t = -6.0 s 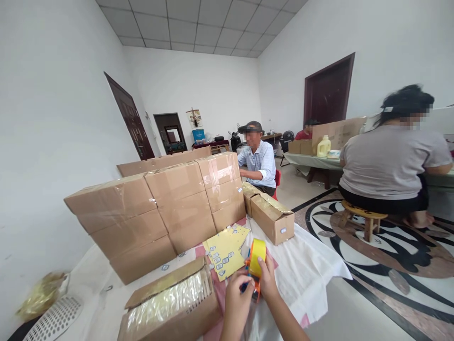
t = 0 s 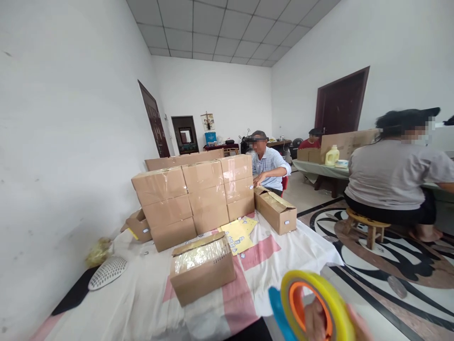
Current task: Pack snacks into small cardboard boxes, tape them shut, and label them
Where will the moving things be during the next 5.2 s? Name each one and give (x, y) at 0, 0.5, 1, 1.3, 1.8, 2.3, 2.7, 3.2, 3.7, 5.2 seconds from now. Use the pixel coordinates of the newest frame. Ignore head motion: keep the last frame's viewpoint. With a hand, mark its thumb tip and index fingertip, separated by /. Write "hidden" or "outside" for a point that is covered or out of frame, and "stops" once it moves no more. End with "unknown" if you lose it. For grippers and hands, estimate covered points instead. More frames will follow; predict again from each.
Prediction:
small cardboard box with taped flaps: (202, 268) (202, 268) (202, 268) (202, 268) (202, 268) (205, 263) (205, 268) (195, 273) (187, 272) (190, 266)

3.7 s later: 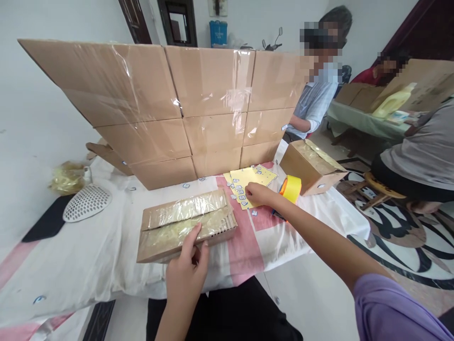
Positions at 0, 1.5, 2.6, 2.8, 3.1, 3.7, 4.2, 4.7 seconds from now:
small blue-and-white label sticker: hidden (255, 185) (255, 239) (265, 234) (275, 220) (231, 214) (230, 211) (231, 215)
left hand: (204, 244)/(197, 225) (206, 250)/(201, 227) (252, 240)/(255, 249) (263, 234)/(258, 251) (263, 229)/(260, 245) (176, 221)/(170, 204) (174, 220)/(173, 205) (169, 225)/(172, 206)
right hand: (250, 196)/(249, 198) (252, 189)/(254, 185) (258, 236)/(262, 245) (268, 230)/(272, 239) (278, 217)/(278, 222) (237, 212)/(234, 214) (235, 209)/(230, 210) (233, 217)/(231, 214)

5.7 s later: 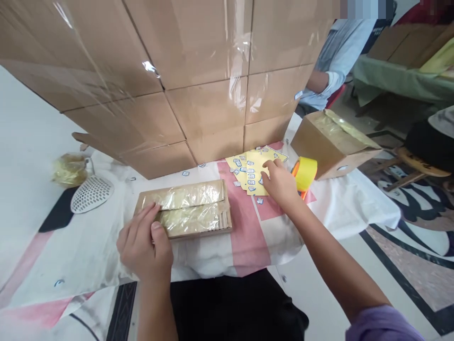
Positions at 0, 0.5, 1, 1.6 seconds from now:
small cardboard box with taped flaps: (184, 209) (199, 224) (385, 199) (324, 134)
left hand: (154, 224)/(160, 205) (138, 251)/(137, 222) (188, 223)/(196, 212) (194, 225)/(197, 212)
right hand: (263, 175)/(261, 167) (237, 264)/(261, 197) (370, 223)/outside (314, 164)/(350, 150)

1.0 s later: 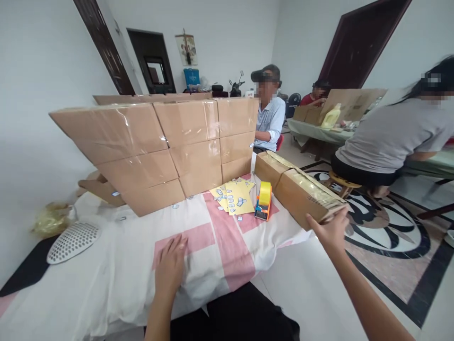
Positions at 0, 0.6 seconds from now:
small cardboard box with taped flaps: (310, 199) (272, 166)
right hand: (306, 215)/(350, 208) (271, 185)/(289, 174)

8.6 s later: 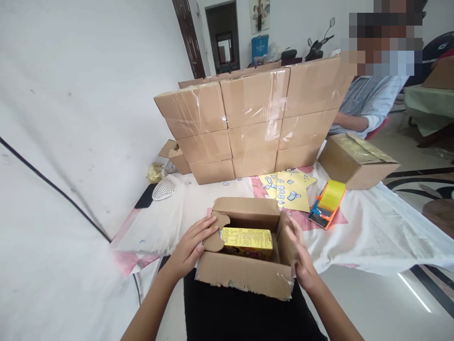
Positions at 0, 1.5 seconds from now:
small cardboard box with yellow snack pack: (248, 248) (229, 211)
left hand: (203, 246)/(217, 228) (245, 218)/(240, 205)
right hand: (299, 265)/(273, 235) (343, 200)/(342, 195)

